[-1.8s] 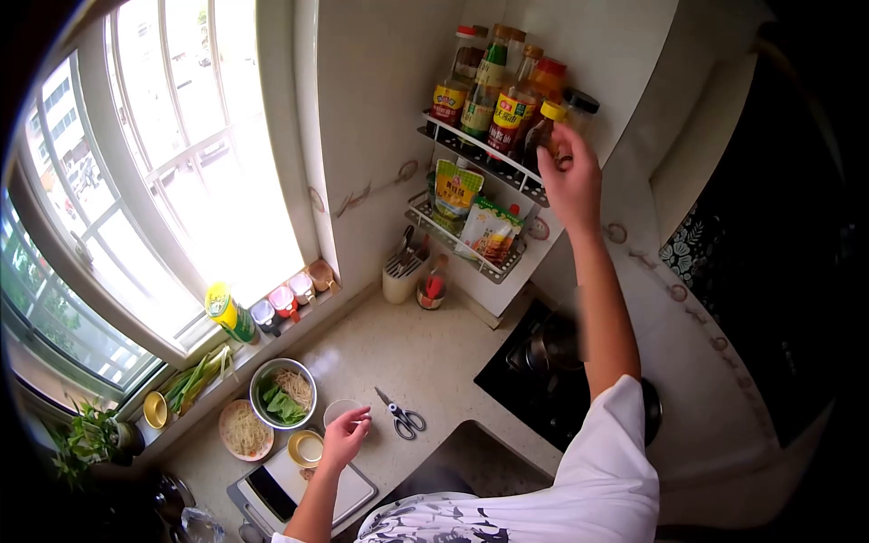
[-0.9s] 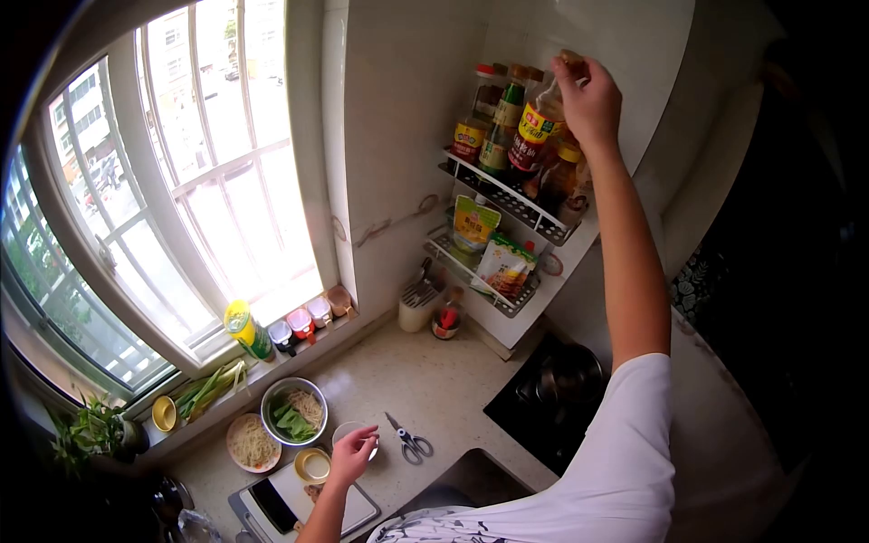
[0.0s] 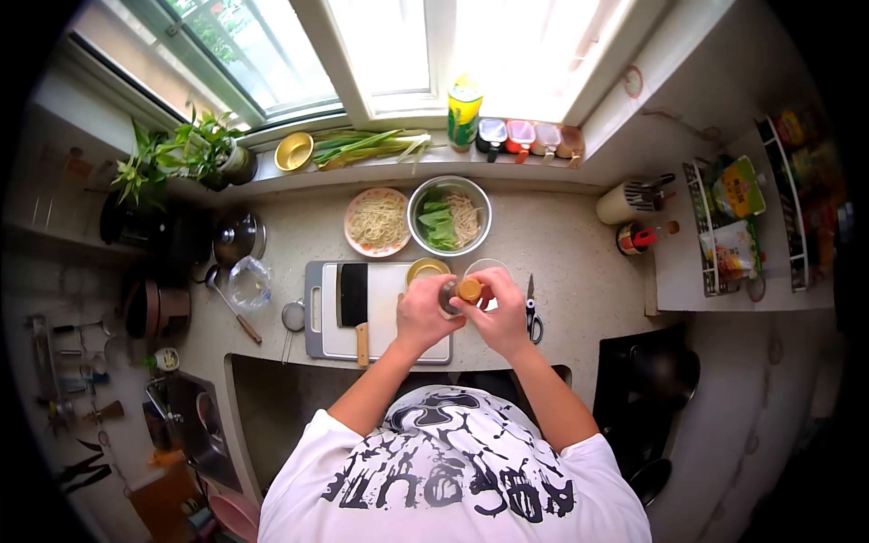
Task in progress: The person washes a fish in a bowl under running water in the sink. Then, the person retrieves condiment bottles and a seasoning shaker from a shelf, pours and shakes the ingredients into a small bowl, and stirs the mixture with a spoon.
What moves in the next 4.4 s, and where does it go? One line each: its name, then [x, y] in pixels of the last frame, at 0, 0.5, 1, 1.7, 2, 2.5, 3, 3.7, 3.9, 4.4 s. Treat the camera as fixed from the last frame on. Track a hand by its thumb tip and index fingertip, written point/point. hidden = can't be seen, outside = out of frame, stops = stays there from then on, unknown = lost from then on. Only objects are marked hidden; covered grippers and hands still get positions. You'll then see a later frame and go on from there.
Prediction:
soy sauce bottle with tan flip cap: [456, 295] [372, 269] stops
clear dark-sauce bottle with yellow and red label: [790, 126] [790, 126] [790, 126] [793, 123] hidden [652, 182] [442, 333] [484, 330] [483, 328] [485, 321]
red bottle cap: hidden hidden hidden hidden hidden [743, 159] [455, 334] [496, 336] [496, 334] [507, 321]
left hand: [467, 311]/[454, 273] [392, 278]/[370, 256] [368, 268]/[330, 239] [469, 282]/[459, 236] [475, 278]/[467, 233] [424, 297]/[415, 261] [439, 350]/[429, 317] [482, 342]/[477, 315] [477, 345]/[472, 312] [365, 360]/[354, 341]
right hand: [453, 302]/[471, 284] [609, 268]/[614, 249] [802, 210]/[812, 195] unknown

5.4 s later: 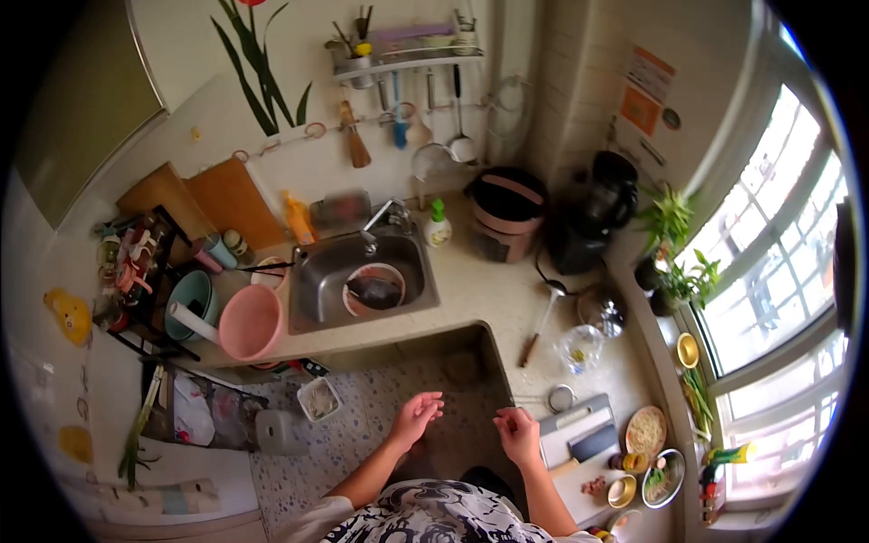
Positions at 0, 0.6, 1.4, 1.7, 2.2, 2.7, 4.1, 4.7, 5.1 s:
small metal spoon: hidden hidden hidden [327, 35] [348, 57] [438, 299] [617, 469] [665, 445] [664, 447]
left hand: [435, 403]/[440, 394] [359, 328]/[365, 322] [358, 247]/[364, 242] [344, 243]/[350, 239] [325, 234]/[334, 231] [416, 300]/[421, 307] [602, 472]/[600, 476] [641, 470]/[659, 454] [643, 466]/[653, 460]
right hand: [498, 420]/[501, 415] [438, 299]/[440, 289] [360, 94]/[363, 81] [331, 44]/[339, 44] [356, 51]/[354, 49] [453, 296]/[452, 302] [611, 512]/[616, 512] [657, 460]/[666, 463] [656, 462]/[663, 464]

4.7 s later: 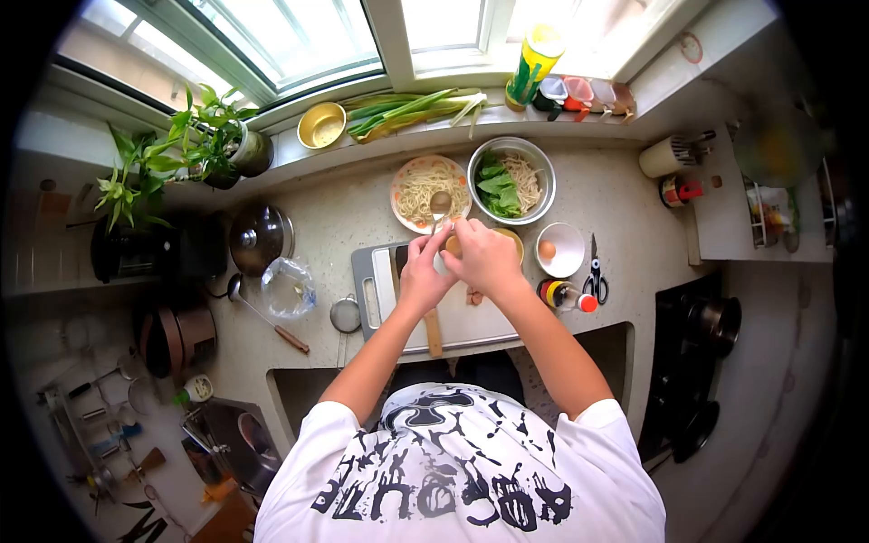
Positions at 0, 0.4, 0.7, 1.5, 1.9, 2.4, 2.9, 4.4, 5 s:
soy sauce bottle with tan flip cap: [449, 251] [453, 247] [447, 250] [448, 250] [453, 248] [453, 248] [453, 248] [483, 276] [487, 277]
small metal spoon: [437, 214] [442, 210] [441, 211] [425, 228] [424, 229] [394, 257] [407, 311] [528, 282] [531, 277]
left hand: [458, 268]/[446, 229] [457, 256]/[456, 233] [455, 258]/[453, 236] [465, 258]/[452, 234] [434, 256]/[431, 231] [382, 293]/[383, 280] [418, 357]/[419, 347] [468, 299]/[459, 276] [470, 303]/[456, 278]
right hand: [446, 255]/[461, 235] [452, 252]/[464, 233] [446, 255]/[455, 239] [487, 290]/[492, 286] [472, 286]/[478, 271] [436, 329]/[433, 319] [427, 340]/[423, 328] [558, 312]/[543, 299] [560, 307]/[543, 296]

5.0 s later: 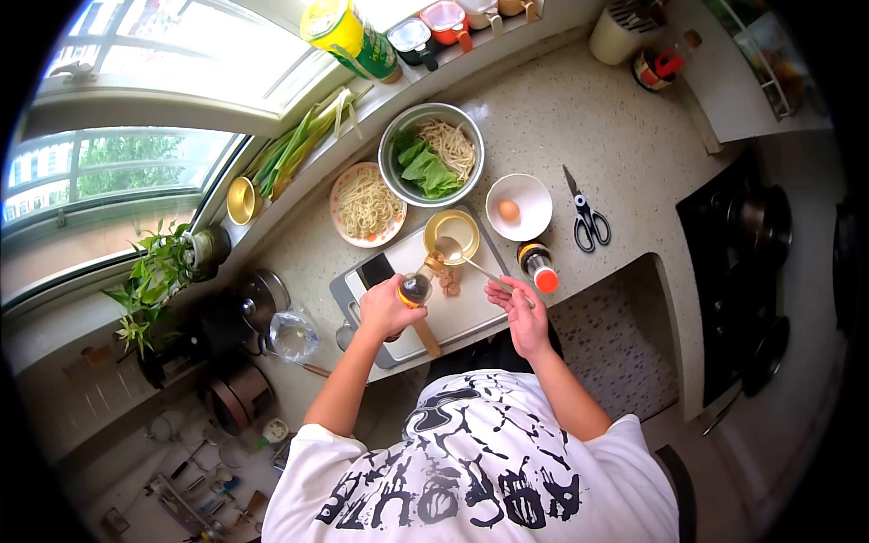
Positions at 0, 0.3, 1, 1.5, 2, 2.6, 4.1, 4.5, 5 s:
soy sauce bottle with tan flip cap: [413, 289] [415, 289] [417, 288] [417, 287] [419, 287] hidden [389, 297] [385, 301] [380, 303]

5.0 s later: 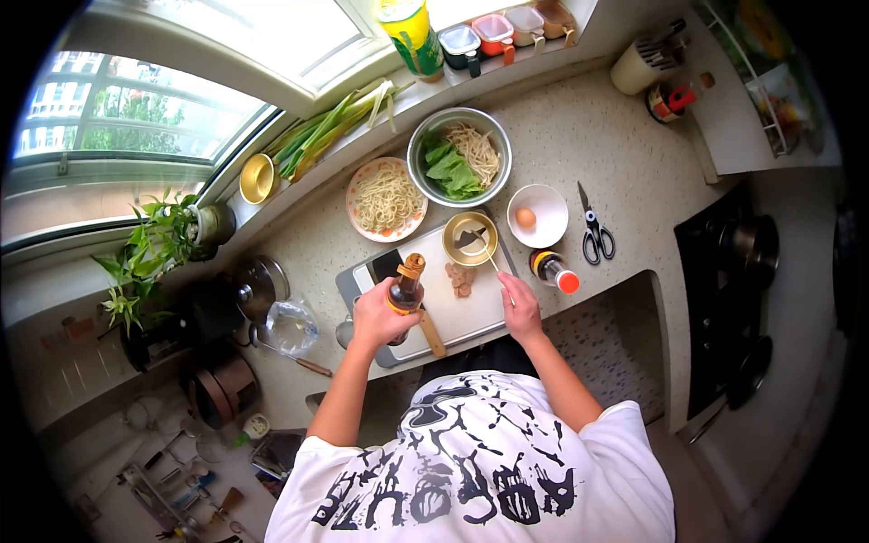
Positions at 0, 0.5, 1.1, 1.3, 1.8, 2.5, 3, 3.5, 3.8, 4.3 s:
soy sauce bottle with tan flip cap: [403, 295] [407, 294] [433, 293] [450, 293] [487, 294] [538, 271] [570, 205] [543, 99] stops
left hand: [421, 313]/[403, 289] [420, 316]/[403, 292] [440, 323]/[421, 291] [455, 320]/[438, 288] [495, 316]/[479, 280] [547, 292]/[537, 249] [572, 246]/[553, 168] [463, 290]/[446, 257] [451, 295]/[437, 264] [484, 307]/[477, 272]
right hand: [505, 290]/[502, 275] [499, 290]/[493, 274] [460, 321]/[459, 302] [461, 296]/[464, 271] [529, 291]/[514, 274] [600, 269]/[569, 233] [597, 210]/[593, 152] [541, 87]/[545, 72] [566, 118]/[572, 89] [559, 303]/[571, 280]

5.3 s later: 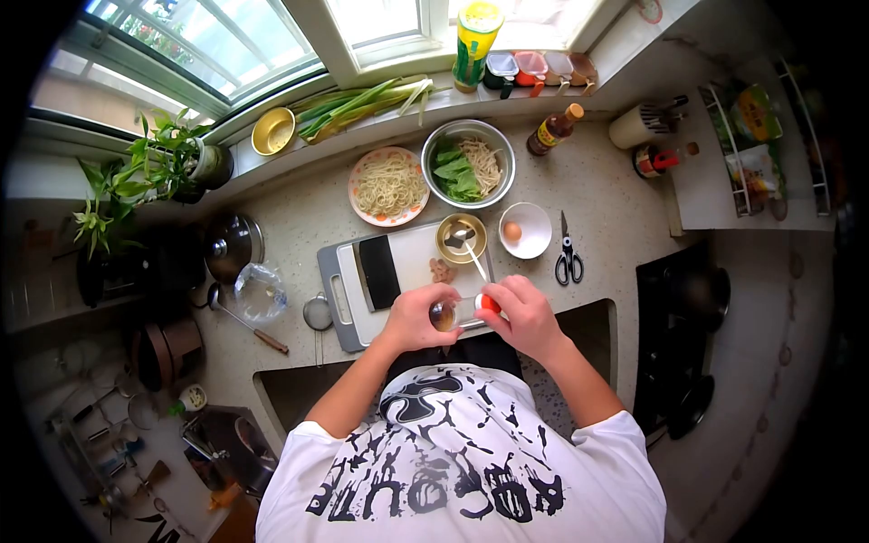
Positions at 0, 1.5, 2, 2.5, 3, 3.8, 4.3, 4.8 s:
clear dark-sauce bottle with yellow and red label: [452, 315] [410, 295] [414, 291] [417, 279] stops
red bottle cap: [487, 304] [468, 299] stops
small metal spoon: [472, 255] [472, 255] [490, 246] [498, 249] stops
left hand: [459, 330]/[455, 300] [432, 310]/[421, 280] [433, 305]/[422, 278] [439, 287]/[425, 274] [438, 285]/[422, 271] [441, 286]/[420, 272] [442, 286]/[422, 274] [448, 288]/[423, 276]
right hand: [482, 311]/[490, 300] [498, 296]/[499, 279] [493, 263]/[492, 250] [527, 255]/[512, 255] stops

